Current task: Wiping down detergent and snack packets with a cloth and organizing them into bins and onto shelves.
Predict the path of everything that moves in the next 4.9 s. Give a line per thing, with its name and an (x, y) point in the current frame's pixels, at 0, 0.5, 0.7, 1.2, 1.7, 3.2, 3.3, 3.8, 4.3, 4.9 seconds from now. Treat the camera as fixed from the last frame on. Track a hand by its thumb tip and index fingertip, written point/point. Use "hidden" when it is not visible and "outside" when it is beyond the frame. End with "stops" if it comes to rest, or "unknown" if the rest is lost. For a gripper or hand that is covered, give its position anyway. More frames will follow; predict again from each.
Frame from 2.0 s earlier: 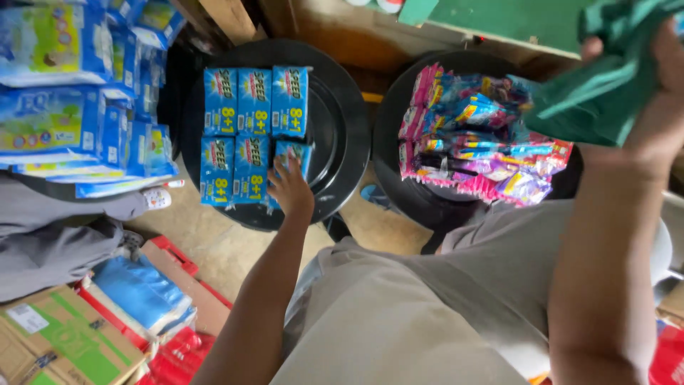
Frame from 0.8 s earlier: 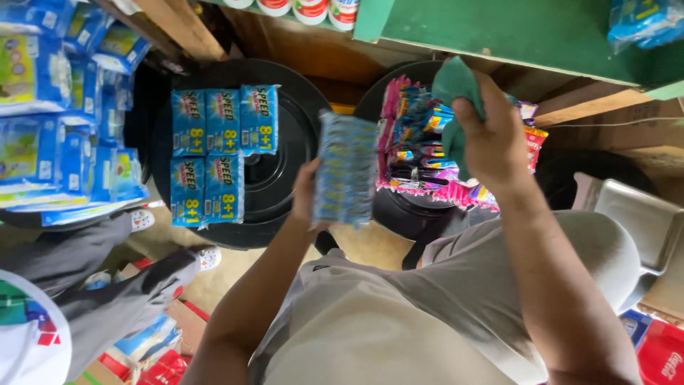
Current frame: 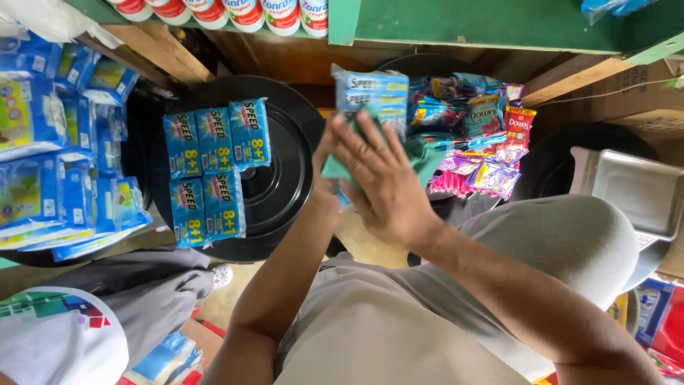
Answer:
green wiping cloth: (390, 155) (385, 149) (403, 119) (374, 159) (357, 174) (417, 77) (403, 96) (419, 76) (358, 151) (438, 99)
blue Speed detergent bar pack: (370, 112) (370, 117) (379, 156) (342, 126) (368, 150) (375, 160) (369, 153) (359, 152) (329, 108) (326, 123)
left hand: (332, 126)/(357, 110) (336, 119)/(372, 113) (343, 124)/(386, 120) (308, 108)/(359, 106) (328, 135)/(380, 140) (341, 130)/(384, 127) (334, 125)/(377, 122) (325, 127)/(359, 121) (298, 107)/(338, 86) (281, 103)/(340, 81)
right hand: (349, 172)/(344, 125) (362, 179)/(335, 143) (390, 136)/(380, 93) (373, 176)/(375, 124) (359, 193)/(344, 150) (406, 102)/(428, 57) (392, 118)/(415, 70) (411, 102)/(424, 55) (358, 163)/(354, 108) (454, 97)/(441, 70)

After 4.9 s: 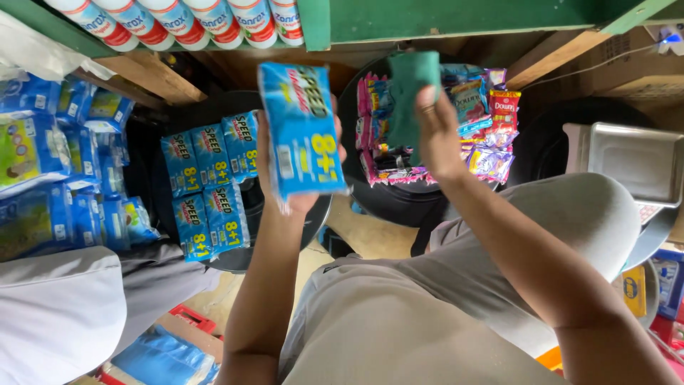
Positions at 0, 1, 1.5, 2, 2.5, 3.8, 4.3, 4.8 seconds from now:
green wiping cloth: (410, 96) (356, 195) (364, 204) (443, 108) (564, 8) outside outside outside
blue Speed detergent bar pack: (301, 130) (286, 126) (310, 140) (400, 60) outside outside outside outside
left hand: (255, 116)/(310, 89) (236, 124)/(282, 86) (268, 147)/(291, 125) (358, 65)/(371, 59) (489, 16)/outside outside outside outside
right hand: (425, 93)/(411, 67) (370, 146)/(332, 165) (347, 163)/(330, 157) (423, 75)/(418, 79) (512, 12)/(557, 1) outside outside outside

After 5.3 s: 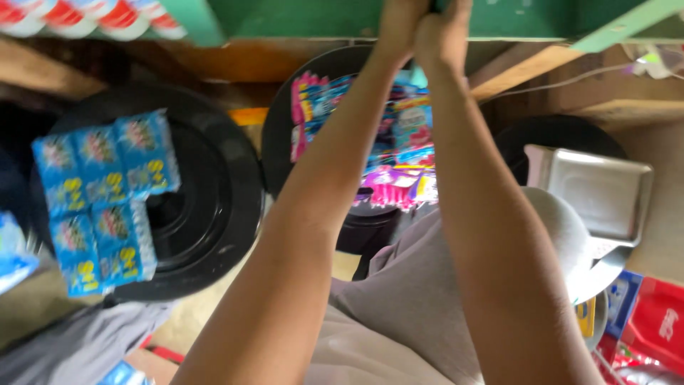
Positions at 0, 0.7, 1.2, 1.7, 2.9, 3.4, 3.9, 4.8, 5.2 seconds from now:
green wiping cloth: (427, 43) hidden hidden hidden (381, 80) (373, 81) (415, 75) (410, 73) (434, 86)
left hand: (471, 10)/outside (201, 255)/(174, 245) (175, 277)/(164, 255) (184, 285)/(173, 263) (178, 287)/(167, 265) (178, 286)/(168, 263) (178, 285)/(167, 263) (176, 279)/(166, 258) (181, 275)/(170, 254)

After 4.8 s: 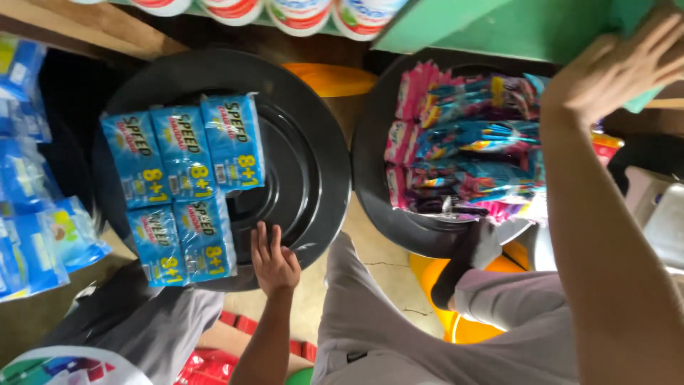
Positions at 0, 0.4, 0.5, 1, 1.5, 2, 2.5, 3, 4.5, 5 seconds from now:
green wiping cloth: (641, 59) (648, 78) (658, 89) (521, 380) (504, 303) (557, 366) (502, 361) (504, 284) (642, 264) outside
black and purple sachet bundle: (441, 205) (441, 205) (441, 205) (441, 205) (441, 205) (478, 221) (493, 254) (477, 305) outside outside
teal and pink Downy sachet bundle: (472, 180) (472, 180) (472, 180) (472, 180) (472, 180) (472, 180) (472, 180) (472, 180) (509, 199) (544, 235)
left hand: (282, 252)/(276, 229) (288, 248)/(281, 226) (290, 244)/(283, 222) (293, 249)/(282, 229) (375, 245)/(341, 229) (433, 228)/(439, 194) (449, 232)/(428, 207) (427, 273)/(413, 237) (526, 236)/(502, 194) (581, 226)/(590, 223)
right hand: (621, 49)/(674, 23) (622, 39)/(661, 17) (625, 57)/(660, 32) (541, 359)/(525, 348) (531, 306)/(515, 290) (572, 367)/(563, 352) (506, 359)/(493, 349) (515, 285)/(502, 270) outside/(642, 236) (660, 327)/outside

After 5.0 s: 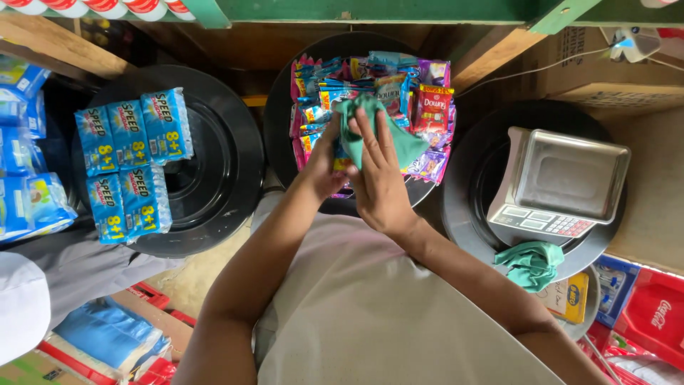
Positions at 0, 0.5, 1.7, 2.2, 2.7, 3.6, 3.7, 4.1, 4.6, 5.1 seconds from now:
green wiping cloth: (383, 137) (371, 134) (414, 149) (355, 129) (365, 110) (382, 114) (394, 79) (347, 171) (333, 148) (302, 123)
teal and pink Downy sachet bundle: (344, 139) (345, 131) (350, 125) (356, 111) (360, 138) (357, 144) (368, 143) (306, 106) (311, 110) (277, 122)
left hand: (336, 114)/(367, 122) (334, 122)/(356, 111) (324, 99)/(363, 100) (339, 111)/(364, 113) (344, 109)/(361, 106) (347, 111)/(371, 116) (359, 120)/(375, 120) (271, 86)/(314, 84) (284, 110)/(294, 105) (263, 134)/(278, 133)
right hand: (357, 158)/(364, 114) (353, 161)/(355, 120) (447, 132)/(418, 123) (357, 160)/(357, 120) (368, 129)/(363, 92) (384, 119)/(394, 80) (399, 102)/(389, 81) (367, 160)/(350, 160) (337, 128)/(330, 119) (292, 110)/(295, 105)

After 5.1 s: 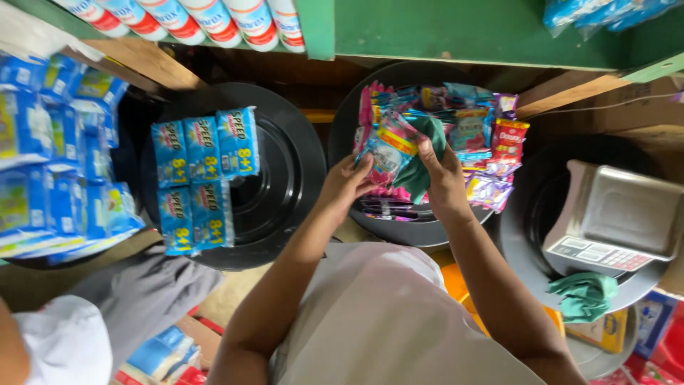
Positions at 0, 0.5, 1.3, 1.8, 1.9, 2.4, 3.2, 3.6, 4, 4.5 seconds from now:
green wiping cloth: (424, 155) (418, 99) outside (338, 5) (335, 9) (413, 77) (457, 183) (452, 186) (441, 228) (459, 227)
teal and pink Downy sachet bundle: (387, 150) (396, 67) outside outside outside outside hidden hidden hidden hidden
left hand: (371, 160)/(374, 157) (377, 96)/(368, 67) (355, 70)/(332, 21) (355, 69)/(334, 16) (359, 69)/(335, 17) (350, 83)/(334, 22) (367, 85)/(345, 23) (372, 99)/(361, 31) (369, 117)/(363, 60) (391, 129)/(366, 103)
right hand: (422, 144)/(412, 136) (394, 91)/(405, 67) outside outside outside (426, 57)/(416, 47) (468, 177)/(465, 163) (455, 177)/(452, 166) (456, 211)/(453, 200) (473, 222)/(470, 212)

